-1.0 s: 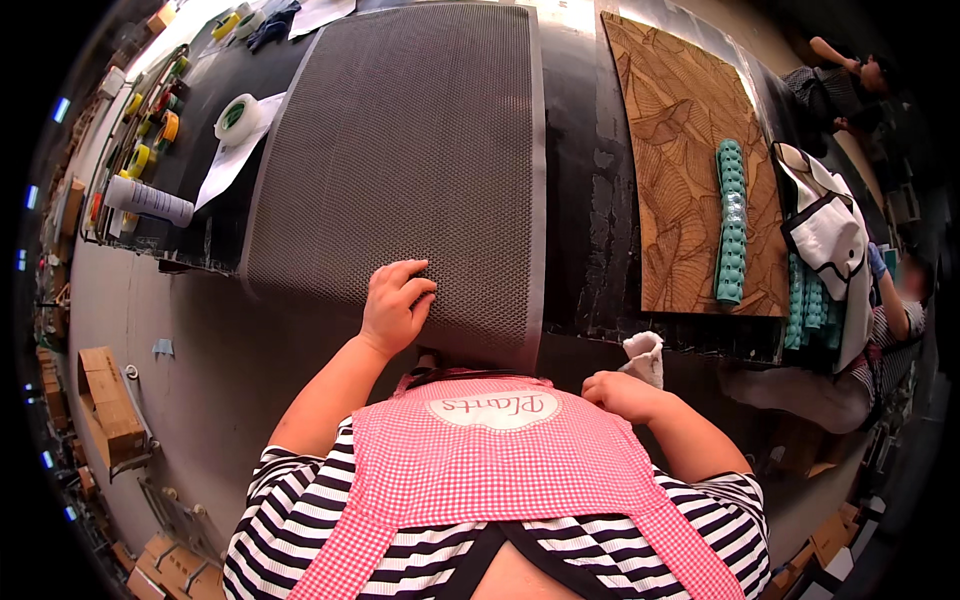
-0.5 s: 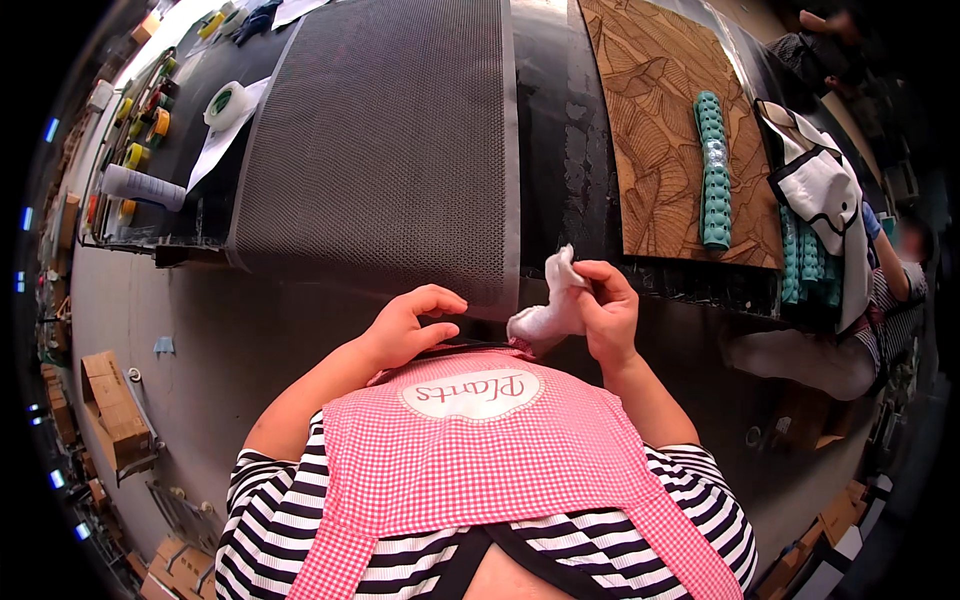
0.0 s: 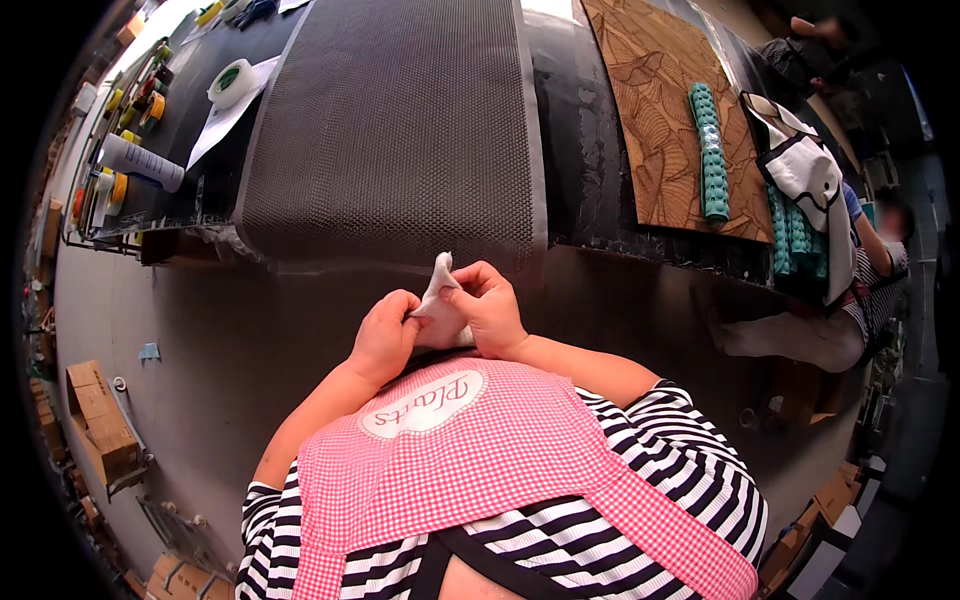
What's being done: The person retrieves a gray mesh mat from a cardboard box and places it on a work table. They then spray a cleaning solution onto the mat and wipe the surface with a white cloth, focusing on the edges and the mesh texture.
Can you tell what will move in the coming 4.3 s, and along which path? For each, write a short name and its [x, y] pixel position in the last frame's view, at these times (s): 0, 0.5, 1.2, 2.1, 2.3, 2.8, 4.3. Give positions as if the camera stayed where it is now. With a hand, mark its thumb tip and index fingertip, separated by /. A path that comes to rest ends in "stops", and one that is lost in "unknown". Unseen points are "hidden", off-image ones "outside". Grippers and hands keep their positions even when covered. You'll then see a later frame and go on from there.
gray mesh mat: [402, 112] [402, 112] [402, 112] [403, 151] [384, 142] [365, 127] [380, 61]
white cloth: [441, 307] [323, 400] [345, 386] hidden hidden hidden hidden
left hand: [421, 318]/[416, 312] [317, 415]/[302, 425] [298, 419]/[284, 403] [364, 445]/[358, 434] [371, 387]/[363, 374] [342, 275]/[370, 273] [331, 436]/[321, 421]
right hand: [443, 289]/[450, 280] [322, 380]/[329, 374] [354, 373]/[363, 350] [496, 274]/[494, 270] [482, 311]/[477, 291] [503, 265]/[482, 265] [411, 88]/[418, 74]

